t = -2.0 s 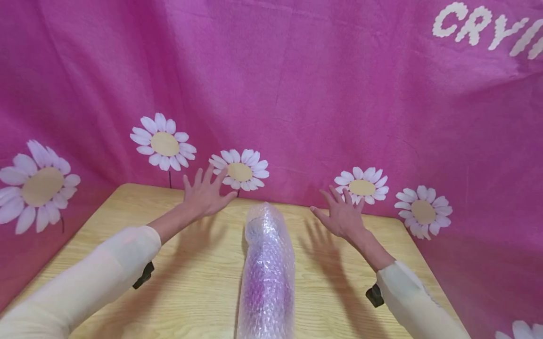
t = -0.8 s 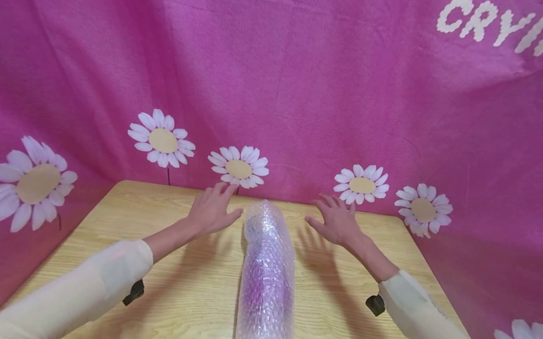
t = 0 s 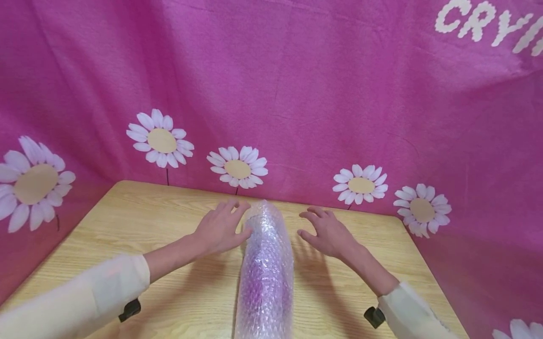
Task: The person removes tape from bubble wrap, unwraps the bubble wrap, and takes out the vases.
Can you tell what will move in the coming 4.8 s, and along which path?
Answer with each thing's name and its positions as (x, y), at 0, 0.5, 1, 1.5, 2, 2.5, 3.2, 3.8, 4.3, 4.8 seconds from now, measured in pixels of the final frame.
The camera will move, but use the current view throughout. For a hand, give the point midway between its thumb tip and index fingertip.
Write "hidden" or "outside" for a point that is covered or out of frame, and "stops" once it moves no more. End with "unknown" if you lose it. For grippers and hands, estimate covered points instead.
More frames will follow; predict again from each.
left hand: (254, 215) (260, 225) (261, 232) (263, 240) (264, 244) (265, 248) stops
right hand: (302, 221) (298, 227) (294, 232) (290, 234) (287, 239) (286, 240) (280, 248) (273, 258) (269, 276) (265, 286)

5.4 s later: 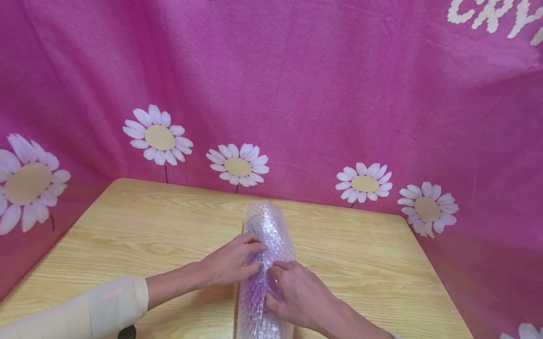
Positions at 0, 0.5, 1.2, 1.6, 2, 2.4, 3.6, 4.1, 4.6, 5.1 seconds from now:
right hand: (273, 283) (275, 284) (276, 280) (278, 279) (277, 278) (277, 277) (276, 274) (277, 274) stops

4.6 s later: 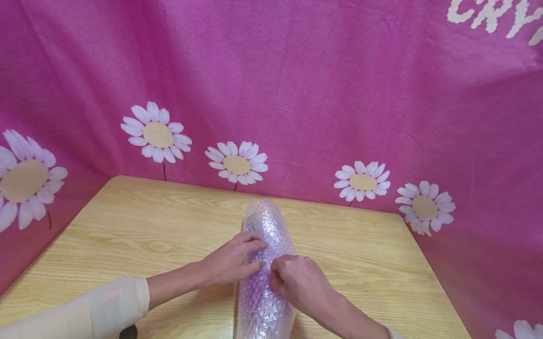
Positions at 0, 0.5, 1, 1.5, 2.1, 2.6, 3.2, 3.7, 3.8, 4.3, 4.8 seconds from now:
right hand: (279, 272) (280, 271) (281, 272) (284, 270) (292, 267) (296, 266) (291, 267) (279, 265) (278, 263) (276, 247) (274, 239)

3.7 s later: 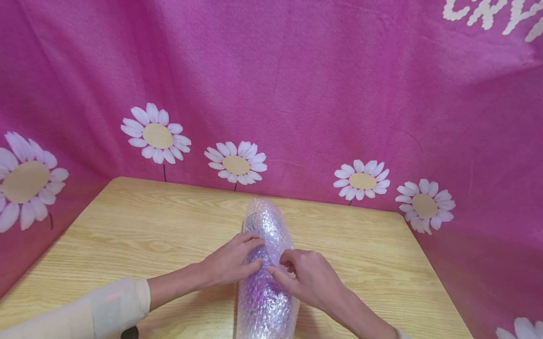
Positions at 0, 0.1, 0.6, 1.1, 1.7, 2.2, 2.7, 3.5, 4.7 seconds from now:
right hand: (278, 264) (277, 262) (275, 246) (273, 238) (275, 236) (276, 236) (280, 233) stops

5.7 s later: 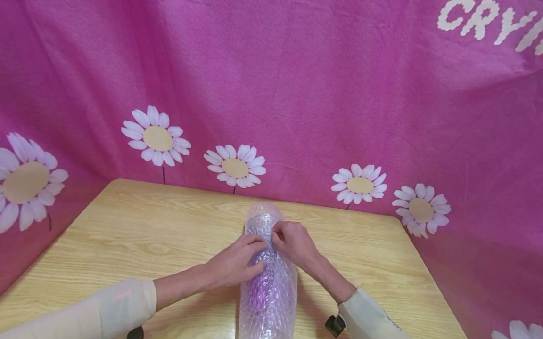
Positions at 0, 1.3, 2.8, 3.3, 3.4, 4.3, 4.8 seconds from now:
clear bubble wrap sheet: (268, 275) (269, 275) (277, 276) (284, 277) (285, 277) (289, 279) (289, 280)
right hand: (278, 234) (281, 233) (299, 238) (308, 242) (311, 243) (327, 250) (333, 258)

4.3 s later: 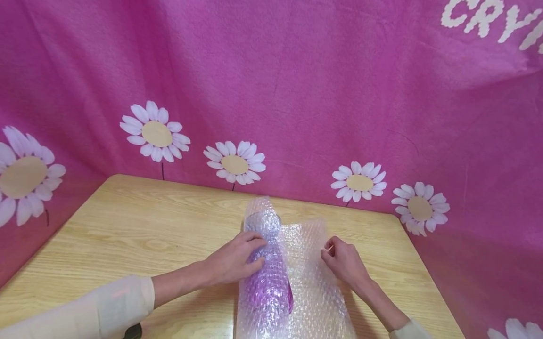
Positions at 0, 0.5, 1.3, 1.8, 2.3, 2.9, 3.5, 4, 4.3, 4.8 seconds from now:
right hand: (326, 247) (332, 255) (334, 249) (331, 237) (298, 234) (274, 246) (273, 249) (275, 250) (271, 250) (265, 250)

